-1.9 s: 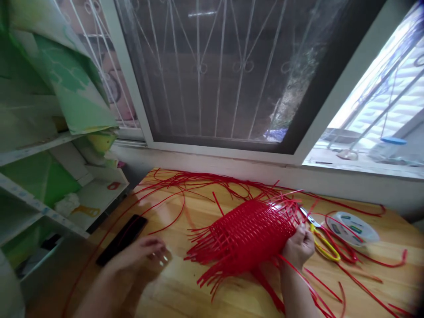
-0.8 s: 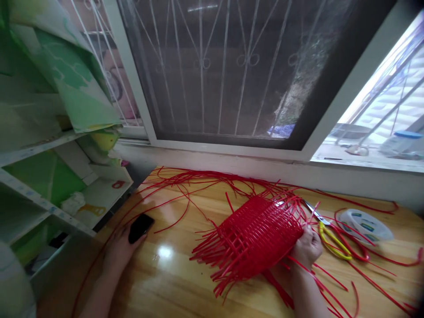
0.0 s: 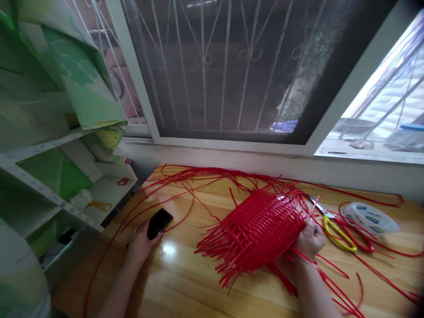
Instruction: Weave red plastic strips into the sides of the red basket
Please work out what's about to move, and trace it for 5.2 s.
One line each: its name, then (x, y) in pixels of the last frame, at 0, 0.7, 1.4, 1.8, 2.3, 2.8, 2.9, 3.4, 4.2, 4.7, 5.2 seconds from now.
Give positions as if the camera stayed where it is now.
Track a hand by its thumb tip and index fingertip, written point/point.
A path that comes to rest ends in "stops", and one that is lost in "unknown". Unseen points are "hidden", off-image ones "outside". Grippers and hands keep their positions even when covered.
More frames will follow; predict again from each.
red woven basket: (260, 230) (260, 229) (256, 228) (256, 206) (250, 207) (241, 204) (240, 204) (233, 202) (216, 224) (219, 211) (216, 210)
black smartphone: (151, 230) (149, 231) (142, 226) stops
left hand: (159, 231)/(150, 219) (164, 231)/(152, 218) (150, 225)/(135, 218) (185, 195)/(182, 182) (226, 203)/(234, 184) (226, 194)/(217, 183) (223, 189)/(212, 185) (211, 194)/(208, 182) (227, 203)/(224, 181) (215, 233)/(218, 224) (188, 210)/(187, 211)
right hand: (309, 218)/(304, 230) (310, 219)/(302, 227) (308, 217)/(300, 226) (310, 179)/(303, 193) (262, 181)/(256, 168) (279, 194)/(275, 187) (262, 202)/(260, 191) (241, 205)/(245, 186) (242, 224)/(238, 209) (234, 214)/(234, 215) (235, 207)/(235, 210)

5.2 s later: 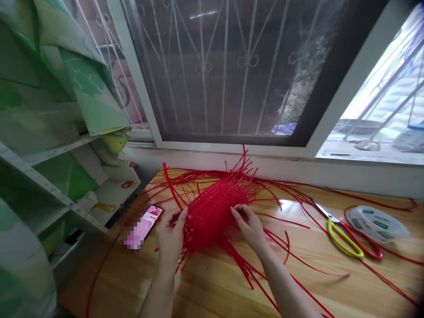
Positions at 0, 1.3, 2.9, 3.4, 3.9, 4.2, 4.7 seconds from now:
red woven basket: (213, 212) (218, 217) (226, 199) (258, 201) (238, 212) (228, 230) (219, 227)
left hand: (186, 211)/(185, 212) (173, 224)/(178, 214) unknown
right hand: (232, 209)/(233, 213) (232, 237)/(233, 244) (264, 186)/(255, 195) unknown

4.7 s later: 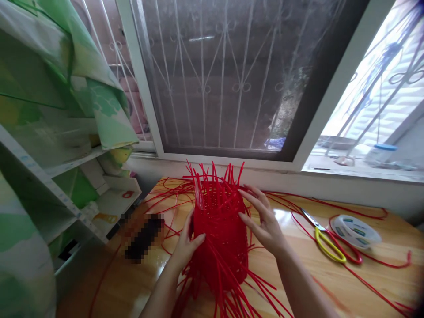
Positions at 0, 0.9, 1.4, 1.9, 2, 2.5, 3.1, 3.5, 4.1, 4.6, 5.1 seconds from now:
red woven basket: (221, 234) (213, 238) (215, 242) (216, 246) (216, 246) (215, 248) (215, 249) (212, 244) (214, 247) stops
left hand: (204, 233)/(195, 209) (210, 233)/(212, 226) (213, 243)/(211, 228) (210, 241)/(214, 230) (211, 241)/(214, 231) (209, 239)/(212, 230) (208, 241)/(207, 232) (227, 257)/(235, 250) (225, 234)/(225, 226) (227, 234)/(219, 232) (231, 230)/(224, 234)
right hand: (242, 213)/(241, 192) (224, 224)/(226, 217) (232, 239)/(228, 231) (233, 242)/(238, 229) (233, 241)/(234, 225) (235, 246)/(233, 228) (232, 244)/(231, 228) (231, 246)/(231, 225) (235, 250)/(236, 237) (244, 256)/(241, 254) (237, 262)/(235, 270)

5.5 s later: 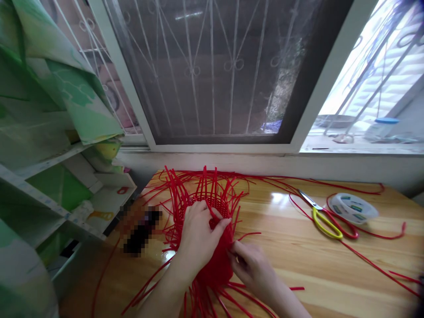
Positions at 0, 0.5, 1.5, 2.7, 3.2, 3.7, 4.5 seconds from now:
red woven basket: (209, 238) (208, 240) (204, 236) (210, 239) (209, 238) (207, 233) (211, 216)
left hand: (227, 217)/(222, 220) (234, 222)/(224, 224) (230, 236)/(239, 236) (205, 232)/(187, 212) (205, 231)/(194, 218) (209, 213)/(205, 211) (222, 216)/(222, 209)
right hand: (234, 255)/(235, 265) (236, 257)/(234, 262) (231, 253)/(232, 261) (229, 240)/(235, 253) (231, 242)/(234, 256) (231, 238)/(233, 246) (215, 241)/(212, 239)

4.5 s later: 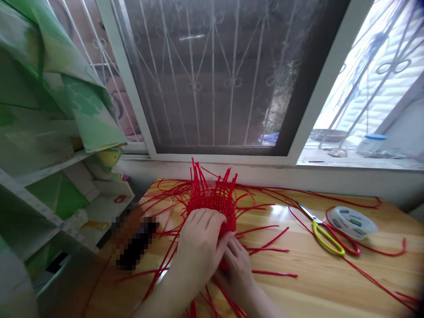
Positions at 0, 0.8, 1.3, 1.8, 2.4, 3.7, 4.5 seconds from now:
left hand: (223, 230)/(223, 223) (225, 232)/(222, 235) (217, 229)/(217, 220) (219, 235)/(222, 233) (219, 243)/(196, 231) (219, 235)/(186, 209) (221, 235)/(189, 209)
right hand: (215, 256)/(212, 255) (234, 210)/(239, 211) (246, 217)/(248, 219) (239, 199)/(238, 202) (222, 172)/(227, 180) (243, 170)/(250, 173) (290, 160)/(295, 167)

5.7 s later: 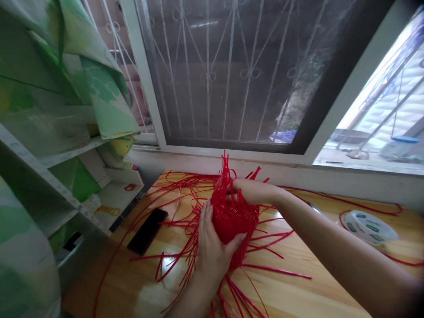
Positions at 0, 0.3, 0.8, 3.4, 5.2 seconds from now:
left hand: (240, 233)/(212, 206) (241, 233)/(212, 206) (238, 233)/(210, 205) (240, 225)/(215, 202) (238, 224)/(220, 196)
right hand: (230, 202)/(232, 203) (225, 205)/(224, 205) (220, 207)/(217, 208) unknown

